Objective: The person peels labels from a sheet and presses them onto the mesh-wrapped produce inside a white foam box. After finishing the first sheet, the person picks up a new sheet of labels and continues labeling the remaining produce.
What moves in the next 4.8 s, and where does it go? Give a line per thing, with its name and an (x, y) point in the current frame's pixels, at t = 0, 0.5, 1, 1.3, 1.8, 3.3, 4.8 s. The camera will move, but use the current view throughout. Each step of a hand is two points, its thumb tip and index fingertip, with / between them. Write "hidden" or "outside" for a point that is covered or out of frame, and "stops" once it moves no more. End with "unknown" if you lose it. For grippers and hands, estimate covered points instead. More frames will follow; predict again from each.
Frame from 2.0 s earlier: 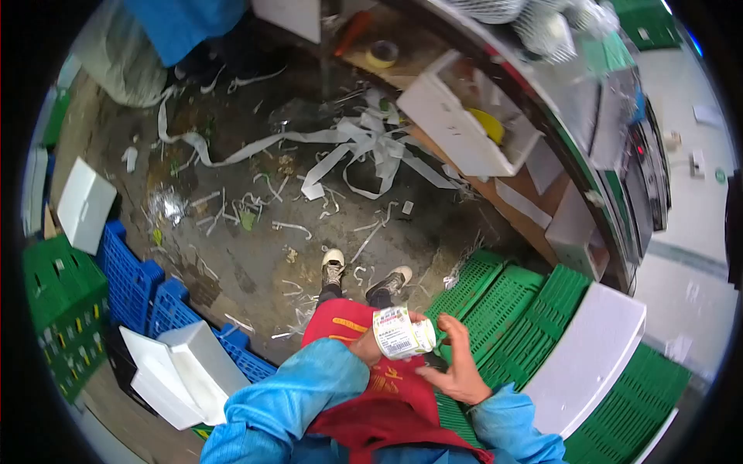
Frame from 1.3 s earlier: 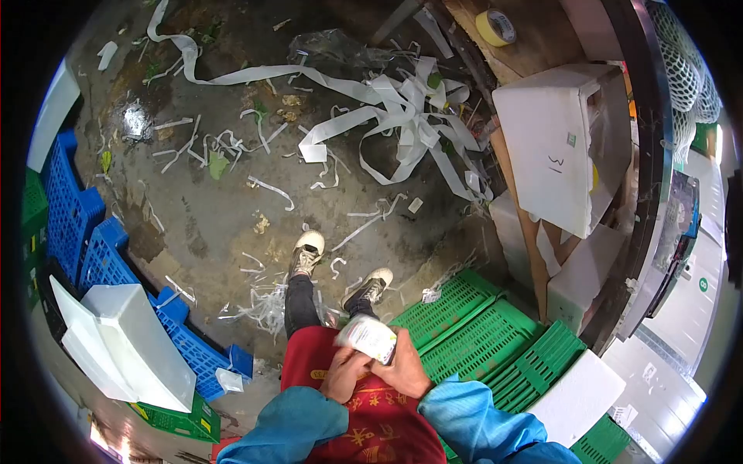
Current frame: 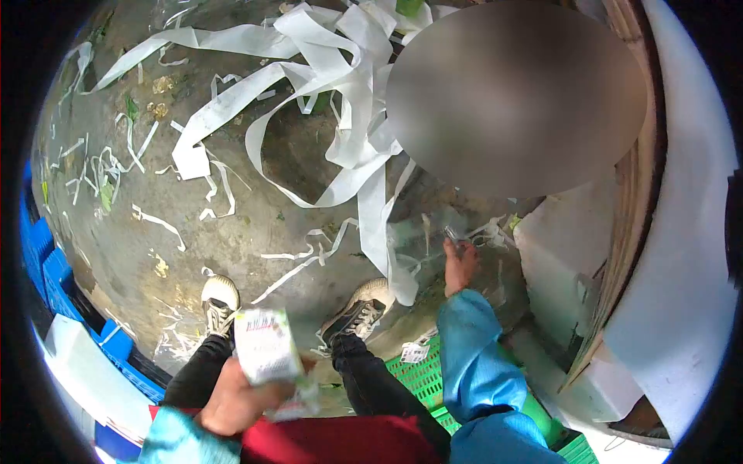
rolled strip of printed labels: (268, 347) (350, 300) outside hidden hidden hidden hidden
clear plastic tray: (427, 239) (445, 263) outside hidden hidden hidden hidden
thin wooden stick: (426, 235) (408, 239) outside hidden hidden hidden hidden
left hand: (287, 394)/(301, 365) (367, 326)/(374, 305) outside unknown
right hand: (445, 242)/(459, 241) (409, 260)/(408, 258) outside unknown

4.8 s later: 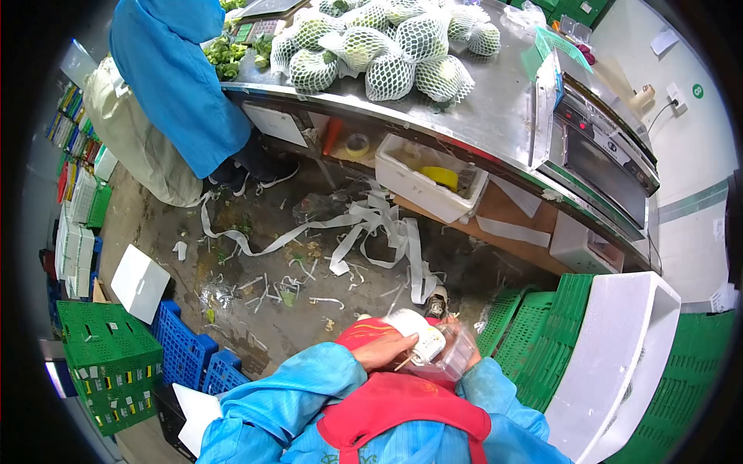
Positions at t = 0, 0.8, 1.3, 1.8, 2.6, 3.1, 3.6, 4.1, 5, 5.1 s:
rolled strip of printed labels: (418, 336) (437, 330) (440, 326) (432, 326) (442, 374) (451, 343) (464, 314) (505, 290) (479, 286) (484, 287)
clear plastic tray: (445, 354) (445, 347) (438, 348) (440, 347) (443, 374) (457, 348) (467, 311) (482, 285) (463, 288) hidden
thin wooden stick: (406, 361) (454, 324) hidden hidden (459, 343) (471, 323) (476, 290) (486, 272) hidden hidden
left hand: (417, 338)/(419, 345) (419, 354)/(421, 346) (415, 347)/(417, 340) (412, 350)/(416, 342) (376, 305)/(385, 297) (430, 327)/(435, 300) (447, 305)/(439, 279) (463, 273)/(463, 257) (471, 273)/(475, 275) (471, 283)/(476, 284)
right hand: (452, 321)/(449, 322) (458, 309)/(448, 318) (459, 306)/(443, 315) (460, 309)/(446, 316) (472, 321)/(463, 337) (507, 298)/(508, 293) (463, 329)/(474, 303) (538, 297)/(540, 292) (483, 292)/(482, 291) (490, 293)/(490, 293)

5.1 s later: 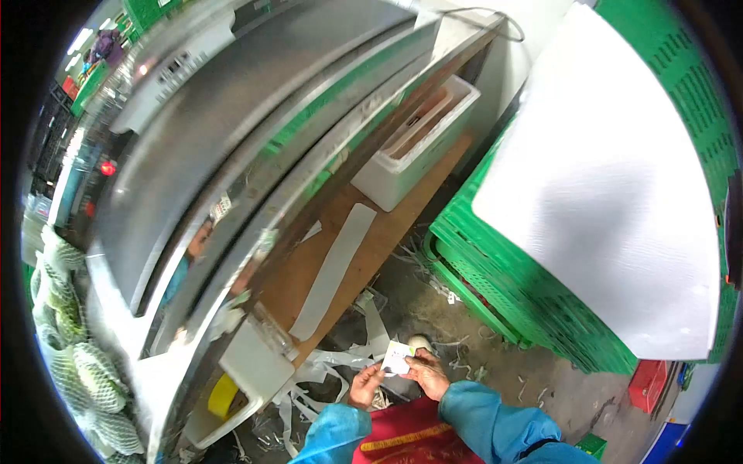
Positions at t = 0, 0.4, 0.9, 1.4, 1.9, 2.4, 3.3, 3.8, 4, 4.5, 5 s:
rolled strip of printed labels: (397, 358) outside hidden hidden hidden hidden hidden hidden hidden hidden hidden
printed produce label: hidden hidden hidden hidden hidden (718, 233) (646, 172) (628, 159) (637, 154) (659, 142) (682, 129)
left hand: (383, 376)/(388, 367) outside unknown
right hand: (409, 357)/(408, 353) outside unknown

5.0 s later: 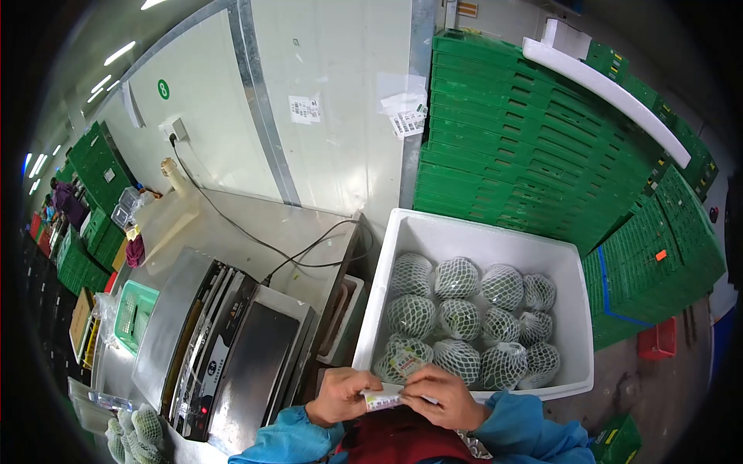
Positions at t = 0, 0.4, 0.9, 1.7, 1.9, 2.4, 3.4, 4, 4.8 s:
rolled strip of printed labels: (382, 399) (369, 382) (360, 353) (375, 357) (380, 348) (356, 335) (406, 339) (405, 345) (438, 349)
printed produce label: hidden hidden hidden (384, 349) (422, 265) (415, 269) stops
left hand: (384, 396)/(374, 388) (362, 375)/(360, 365) (360, 327)/(357, 325) (372, 336)/(359, 330) (348, 333)/(343, 327) (354, 302)/(343, 298) (406, 308)/(398, 298) (385, 314)/(389, 305) (437, 311)/(431, 306)
right hand: (406, 400)/(406, 391) (424, 305)/(428, 303) (396, 340)/(388, 324) (405, 328)/(407, 325) (429, 255)/(431, 257) (397, 278)/(394, 267) (425, 311)/(430, 302) (464, 276)/(472, 264) (456, 322)/(452, 313)

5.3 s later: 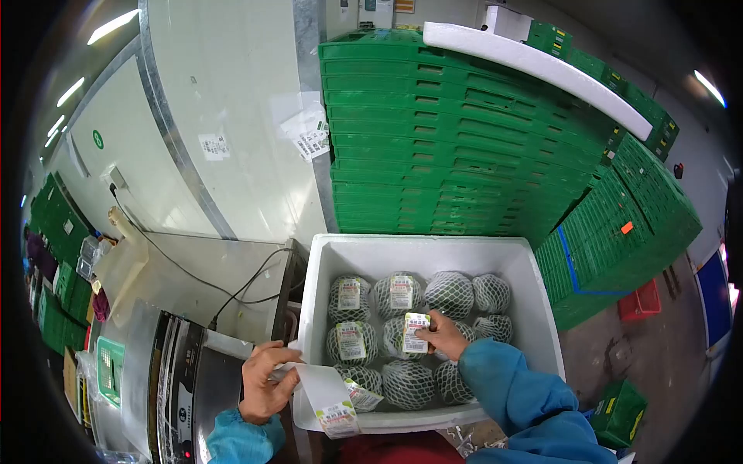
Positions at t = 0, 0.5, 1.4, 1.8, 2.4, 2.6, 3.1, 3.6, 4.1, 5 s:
rolled strip of printed labels: (329, 403) (364, 397) (388, 388) (395, 386) (411, 400) (403, 391) (402, 400) (430, 392) (407, 391) (422, 394)
printed produce label: hidden hidden hidden hidden hidden (472, 322) (461, 336) stops
left hand: (301, 372)/(293, 366) (353, 363)/(341, 360) (361, 350)/(355, 347) (380, 355)/(380, 349) (396, 364)/(386, 361) (361, 363)/(352, 360) (386, 384)/(404, 374) (433, 354)/(429, 350) (380, 359)/(378, 352) (420, 360)/(413, 362)
right hand: (418, 329)/(421, 322) (371, 383)/(361, 353) (464, 284)/(467, 278) (431, 314)/(435, 288) (434, 369)/(435, 358) (486, 313)/(483, 306) (459, 334)/(472, 314) (451, 360)/(448, 354) (501, 278)/(504, 268) (446, 373)/(444, 367)

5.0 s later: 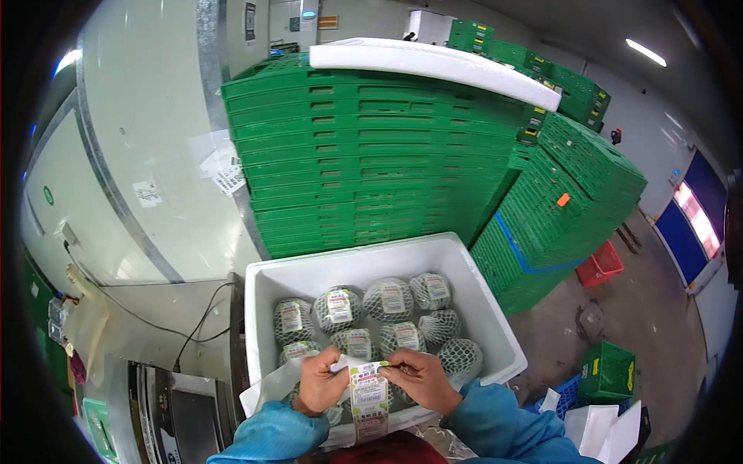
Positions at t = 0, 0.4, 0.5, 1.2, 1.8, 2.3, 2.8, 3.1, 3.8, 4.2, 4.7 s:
rolled strip of printed labels: (367, 398) (356, 395) (358, 401) (353, 407) (355, 404) (301, 422) (291, 415) (293, 442) outside outside outside
printed produce label: hidden hidden hidden hidden hidden (427, 354) (421, 374) (418, 383) stops
left hand: (356, 366)/(350, 368) (345, 367)/(343, 364) (344, 369)/(343, 364) (328, 385)/(331, 379) (342, 381)/(335, 380) (241, 400)/(228, 396) (291, 434)/(283, 431) (296, 439)/(285, 439) outside outside outside
right hand: (385, 375)/(383, 369) (380, 365)/(370, 355) (369, 375)/(361, 367) (448, 326)/(458, 311) (363, 402)/(355, 384) (439, 338)/(439, 325) (372, 406)/(364, 368) (314, 453)/(303, 430) outside (372, 378)/(365, 369) (380, 459)/(347, 430)

